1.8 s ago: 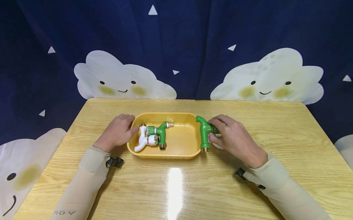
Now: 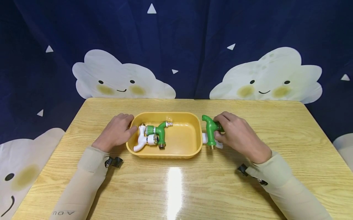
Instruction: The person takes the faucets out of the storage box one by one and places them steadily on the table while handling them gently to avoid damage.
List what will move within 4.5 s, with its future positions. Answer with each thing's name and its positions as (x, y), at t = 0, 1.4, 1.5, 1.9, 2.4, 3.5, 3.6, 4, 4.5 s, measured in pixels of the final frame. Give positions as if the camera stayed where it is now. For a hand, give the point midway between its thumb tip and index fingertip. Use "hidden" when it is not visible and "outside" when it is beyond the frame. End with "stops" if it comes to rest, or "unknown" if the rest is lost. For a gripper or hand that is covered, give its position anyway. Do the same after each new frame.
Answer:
green faucet with brass thread: (212, 128) (221, 127) (221, 127) (222, 127) (223, 128) (225, 129) stops
right hand: (218, 126) (226, 125) (226, 126) (227, 126) (228, 127) (229, 129) stops

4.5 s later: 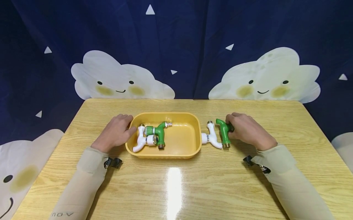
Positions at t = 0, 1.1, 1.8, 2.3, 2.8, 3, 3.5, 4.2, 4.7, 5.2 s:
right hand: (230, 130) (229, 131) (228, 131) (228, 130) (228, 130) (228, 130) (228, 130) (227, 128) (225, 129) (221, 130)

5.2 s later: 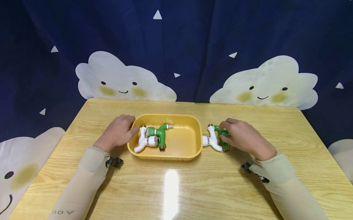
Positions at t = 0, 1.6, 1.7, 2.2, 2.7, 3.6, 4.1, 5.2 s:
right hand: (222, 133) (206, 132) (205, 133) (199, 133) (193, 135) (181, 139) (177, 140) (172, 141)

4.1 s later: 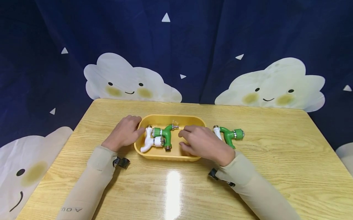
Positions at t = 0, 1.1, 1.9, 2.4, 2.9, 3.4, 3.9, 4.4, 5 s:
green faucet with chrome nozzle: (166, 133) (166, 133) (166, 133) (166, 133) (165, 132) (167, 133) (169, 133) (173, 133) (176, 133)
right hand: (183, 141) (178, 142) (175, 144) (172, 142) (168, 142) (170, 143) (174, 144) (178, 144) (181, 146)

